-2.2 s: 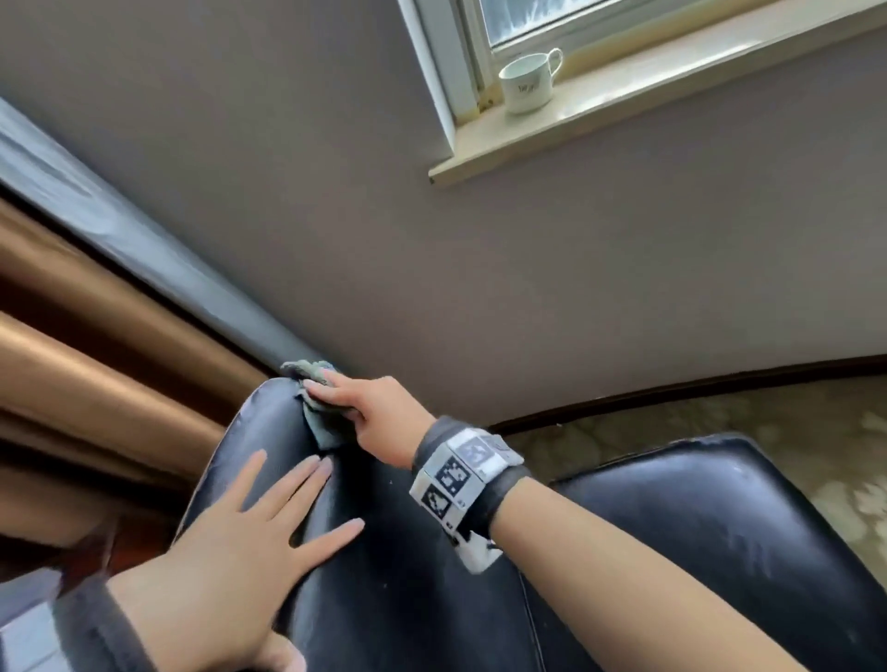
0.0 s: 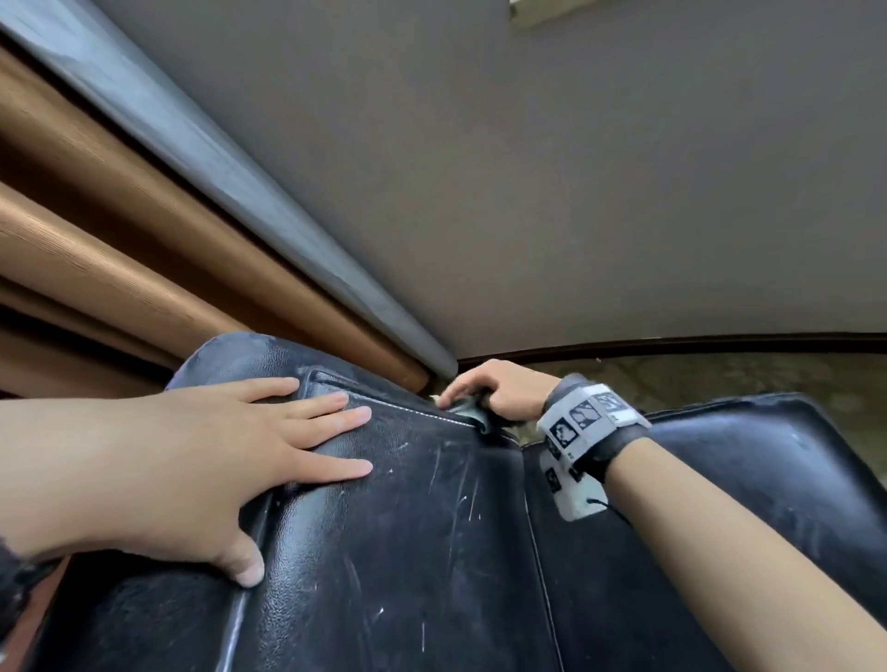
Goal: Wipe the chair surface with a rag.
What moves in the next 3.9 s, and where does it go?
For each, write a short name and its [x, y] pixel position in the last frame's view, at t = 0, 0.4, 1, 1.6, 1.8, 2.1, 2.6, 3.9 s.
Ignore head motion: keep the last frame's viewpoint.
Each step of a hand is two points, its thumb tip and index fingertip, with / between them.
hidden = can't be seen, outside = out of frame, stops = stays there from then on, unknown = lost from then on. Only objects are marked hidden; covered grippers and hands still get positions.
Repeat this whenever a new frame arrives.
gray-green rag: [474, 412] [491, 413] [510, 516] [417, 565] [470, 512] [434, 454] [460, 543] outside
right hand: [499, 401]/[443, 406] [508, 418]/[472, 398] [554, 479]/[518, 457] [443, 629]/[402, 559] [478, 536]/[451, 470] [460, 512]/[417, 441] [485, 577]/[453, 503] outside

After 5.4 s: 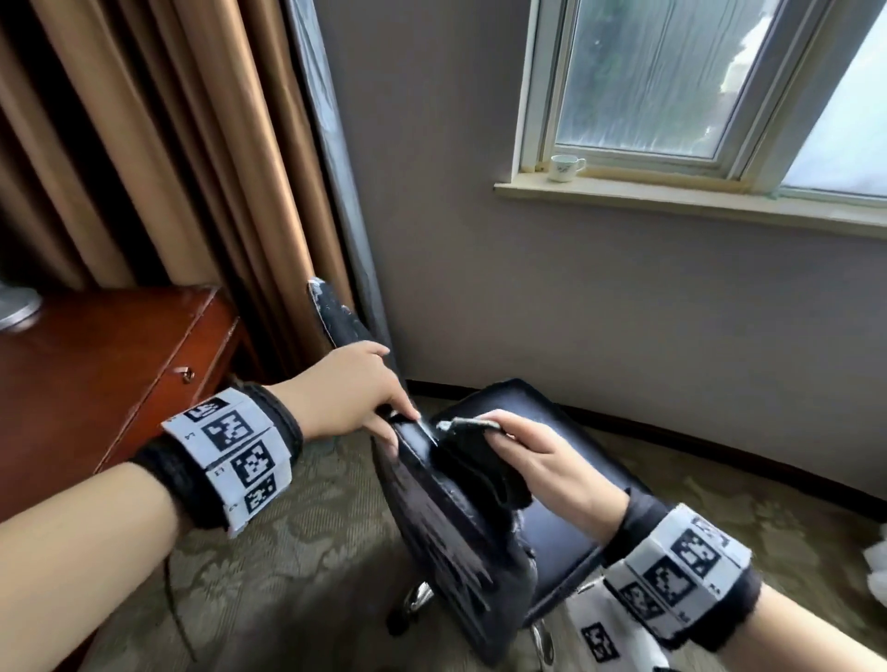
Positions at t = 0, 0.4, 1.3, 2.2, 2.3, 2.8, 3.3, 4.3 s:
gray-green rag: [478, 454] [664, 506] [805, 430] [765, 476] [733, 502] [709, 488] [688, 539] [632, 544]
black leather swivel chair: [450, 506] [531, 568] [621, 571] [762, 608] [722, 599] [709, 597] [711, 576] [690, 595]
left hand: [413, 453]/[435, 406] [505, 477]/[537, 438] [590, 479]/[634, 432] [748, 500]/[827, 491] [753, 501]/[798, 469] [696, 544]/[759, 539] [658, 528]/[736, 534] [589, 574]/[674, 578]
right hand: [480, 431]/[461, 434] [679, 523]/[646, 499] [805, 480]/[787, 423] [732, 506]/[752, 471] [696, 531]/[710, 506] [694, 511]/[699, 486] [704, 557]/[659, 535] [639, 569]/[608, 541]

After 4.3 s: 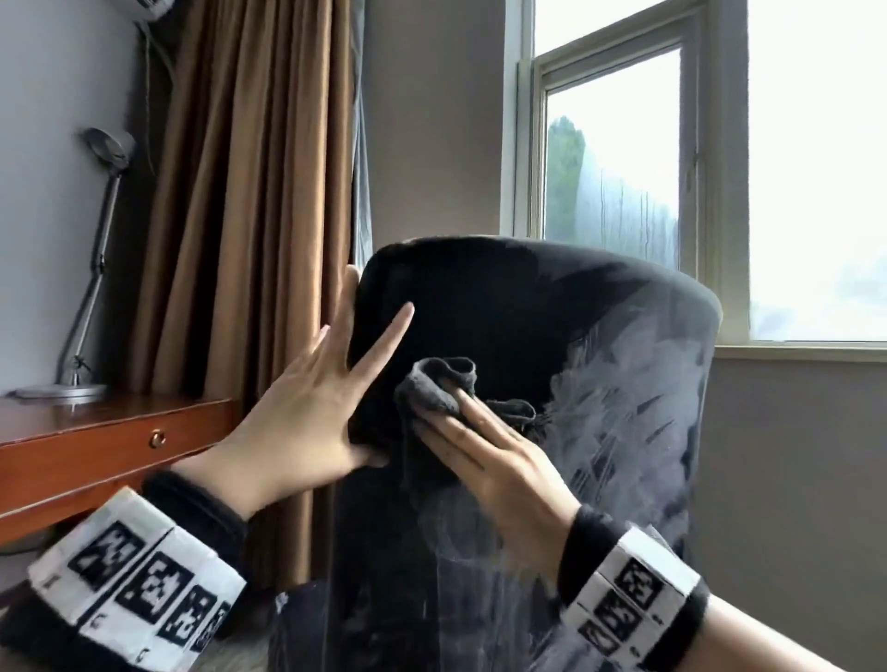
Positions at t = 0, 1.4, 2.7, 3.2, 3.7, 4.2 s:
gray-green rag: [443, 402] [366, 507] [434, 533] [558, 374] [607, 305] [635, 292]
black leather swivel chair: [520, 478] [510, 513] [505, 497] [505, 479] [496, 440] [490, 429]
left hand: [392, 453]/[412, 296] [299, 465]/[401, 371] [375, 523]/[414, 401] [441, 462]/[467, 334] [445, 438]/[479, 289] [446, 455]/[475, 300]
right hand: [452, 439]/[422, 411] [385, 542]/[372, 512] [459, 576]/[426, 542] [579, 422]/[551, 371] [590, 364]/[583, 304] [616, 350]/[608, 294]

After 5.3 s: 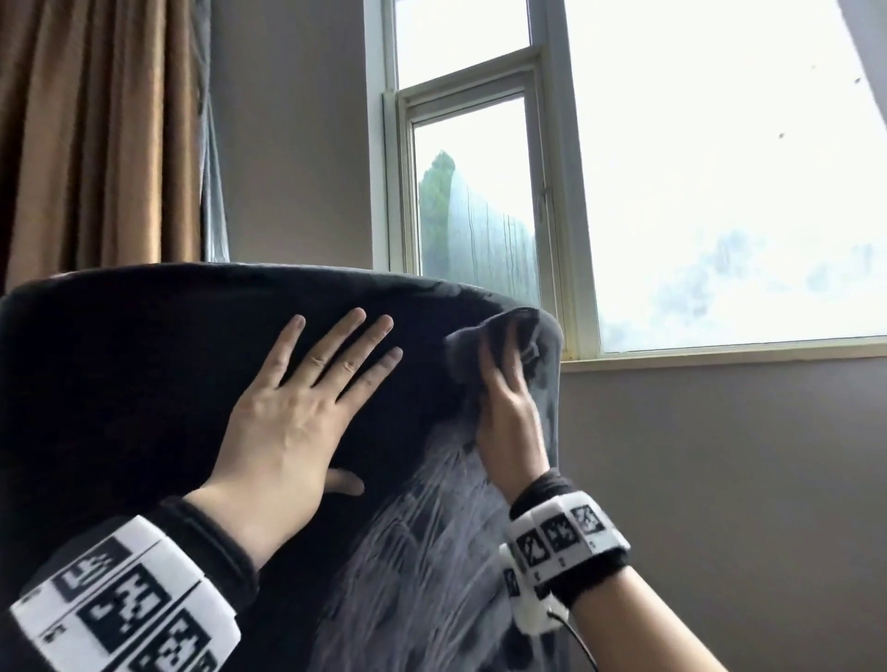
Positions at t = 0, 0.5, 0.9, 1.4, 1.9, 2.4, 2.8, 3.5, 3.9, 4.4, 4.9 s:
gray-green rag: [495, 346] [523, 356] [484, 299] [381, 309] [558, 347] [546, 400] [542, 409] [464, 410] [474, 400] [470, 509] [478, 613]
black leather swivel chair: [298, 499] [307, 500] [318, 477] [314, 477] [323, 482] [323, 483] [326, 481] [306, 494] [283, 520] [277, 528] [294, 514]
left hand: [380, 473]/[398, 332] [327, 531]/[362, 351] [391, 462]/[407, 325] [344, 517]/[351, 380] [328, 519]/[373, 354] [335, 513]/[374, 353] [342, 507]/[376, 352] [323, 504]/[351, 351] [296, 505]/[327, 350] [290, 513]/[325, 353] [386, 568]/[407, 433]
right hand: [484, 391]/[479, 328] [484, 376]/[499, 347] [450, 347]/[452, 315] [391, 346]/[377, 306] [529, 370]/[527, 364] [508, 419]/[522, 395] [510, 420]/[518, 403] [453, 454]/[446, 410] [482, 444]/[455, 405] [462, 549]/[440, 507] [477, 645]/[459, 593]

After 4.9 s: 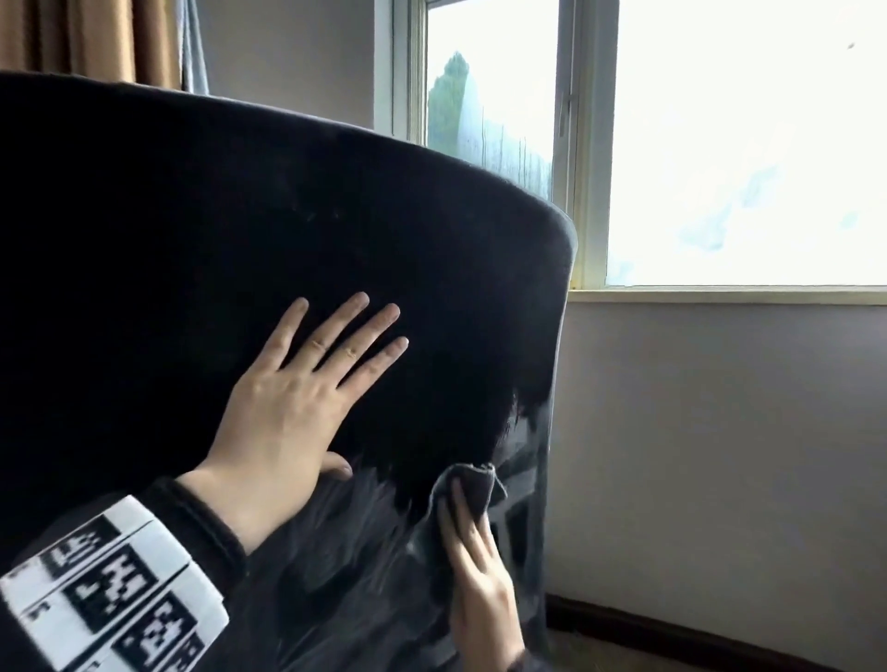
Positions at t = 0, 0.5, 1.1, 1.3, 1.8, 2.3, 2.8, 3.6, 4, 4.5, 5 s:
gray-green rag: [460, 506] [525, 478] [541, 384] [548, 458] [554, 425] [563, 310] [370, 528] [249, 566] [267, 519] [194, 554] [138, 493]
black leather swivel chair: [277, 395] [293, 389] [303, 384] [293, 386] [291, 387] [292, 385] [251, 415] [276, 455] [281, 444] [268, 444] [256, 445]
left hand: [372, 456]/[401, 321] [395, 447]/[426, 327] [391, 450]/[420, 327] [393, 450]/[420, 328] [389, 452]/[414, 330] [385, 452]/[411, 333] [322, 492]/[357, 370] outside/[113, 463] outside/[96, 471] outside outside
right hand: [457, 532]/[443, 488] [501, 513]/[504, 469] [516, 422]/[517, 384] [536, 486]/[543, 441] [540, 445]/[545, 405] [550, 328]/[553, 284] [348, 581]/[314, 535] [252, 619]/[209, 583] [280, 566]/[234, 512] [200, 605]/[167, 567] [162, 548]/[125, 509]

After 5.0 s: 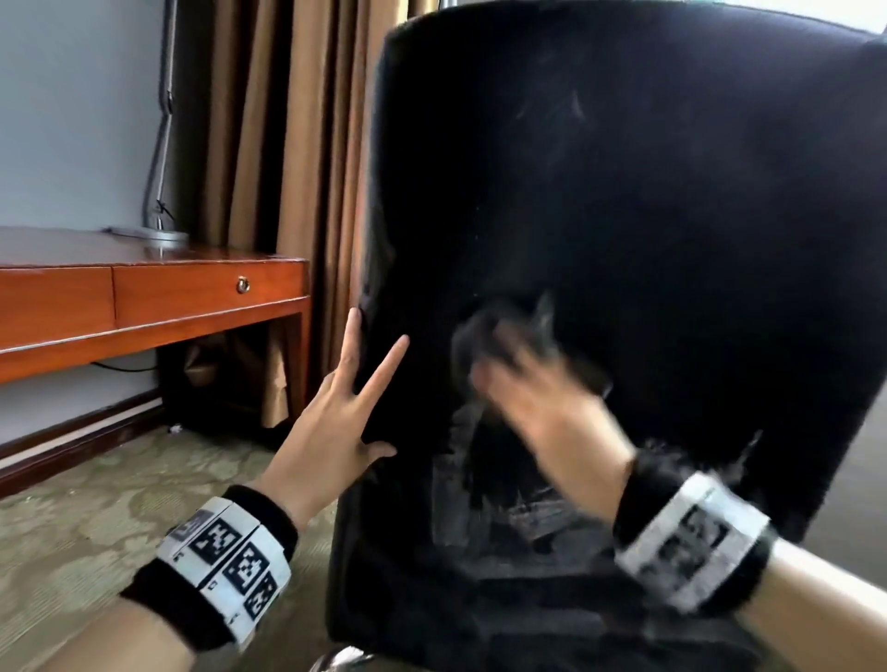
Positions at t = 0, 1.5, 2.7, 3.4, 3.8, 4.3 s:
gray-green rag: [506, 349] [476, 566] [636, 408] [587, 556] [659, 468] [636, 501]
black leather swivel chair: [603, 333] [605, 351] [589, 343] [592, 344] [594, 350] [588, 361]
left hand: [393, 456]/[405, 336] [397, 521]/[410, 399] [494, 556]/[540, 441] [495, 546]/[550, 436] [588, 497]/[652, 405] [593, 503]/[655, 406]
right hand: [526, 392]/[490, 359] [520, 588]/[489, 575] [635, 467]/[613, 397] [609, 589]/[570, 558] [662, 508]/[632, 465] [640, 537]/[621, 488]

